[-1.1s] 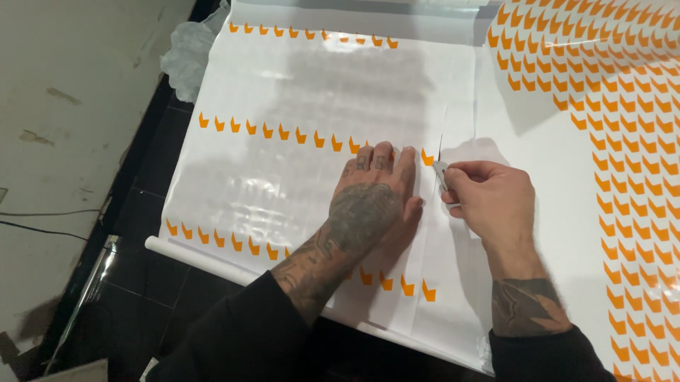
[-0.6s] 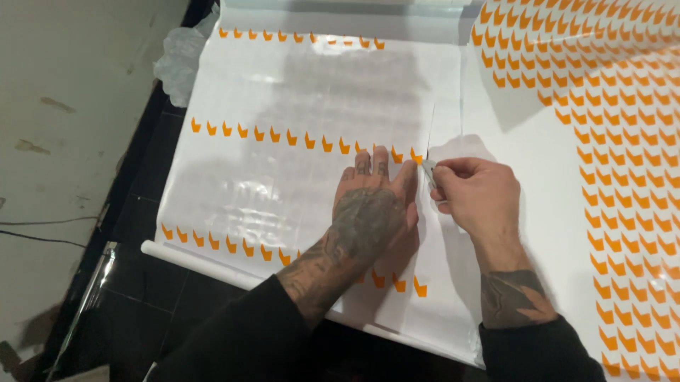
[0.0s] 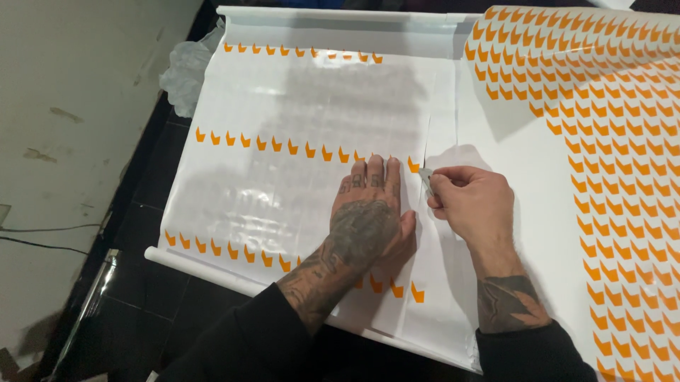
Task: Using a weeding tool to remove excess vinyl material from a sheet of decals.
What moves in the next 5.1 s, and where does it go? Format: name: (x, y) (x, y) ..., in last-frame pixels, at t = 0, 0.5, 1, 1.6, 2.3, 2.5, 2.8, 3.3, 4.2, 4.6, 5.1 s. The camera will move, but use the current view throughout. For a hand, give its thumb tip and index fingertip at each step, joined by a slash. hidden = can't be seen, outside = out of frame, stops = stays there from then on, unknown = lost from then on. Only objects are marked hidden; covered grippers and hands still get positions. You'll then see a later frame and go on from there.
small metal blade: (426, 178) (425, 179) (426, 178) (426, 179) (613, 178) (584, 200) (570, 209) (572, 211) (561, 203) (487, 188) (439, 146)
orange vinyl decal: hidden hidden hidden hidden hidden (558, 206) (558, 206) (558, 206) (540, 190) (474, 172) (425, 131)
left hand: (409, 215)/(388, 159) (409, 216)/(393, 161) (408, 216)/(400, 165) (407, 216)/(397, 163) (401, 217)/(397, 165) (494, 204)/(483, 178) (550, 213)/(515, 206) (545, 212)/(511, 222) (517, 201)/(479, 204) (411, 215)/(380, 152) (391, 167)/(376, 124)
right hand: (435, 175)/(434, 178) (436, 175)/(433, 176) (438, 174)/(434, 174) (436, 174)/(433, 178) (618, 185)/(620, 180) (598, 204)/(595, 200) (585, 214)/(586, 213) (588, 215)/(582, 216) (577, 206)/(569, 202) (496, 194)/(492, 191) (447, 149)/(446, 145)

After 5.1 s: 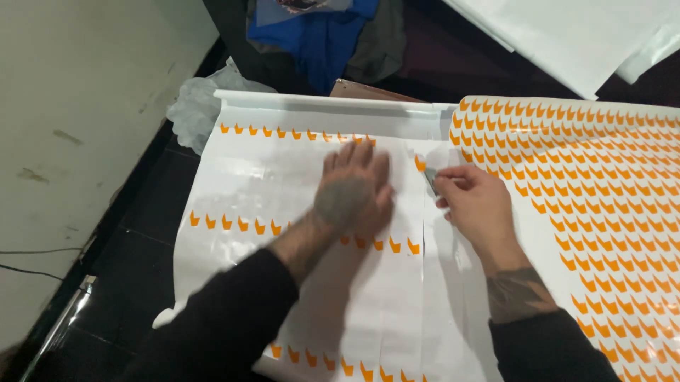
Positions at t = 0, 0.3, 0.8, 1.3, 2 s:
small metal blade: (431, 178) (409, 162) (403, 165) (406, 154) (402, 154)
orange vinyl decal: (420, 164) (398, 149) (392, 153) (395, 145) (393, 146)
left hand: (389, 193)/(379, 156) (378, 181)/(373, 130) (381, 174)/(372, 125) (385, 182)/(369, 136) (383, 182)/(382, 141)
right hand: (438, 181)/(437, 178) (417, 161)/(415, 160) (411, 160)/(409, 161) (416, 151)/(414, 154) (413, 149)/(410, 154)

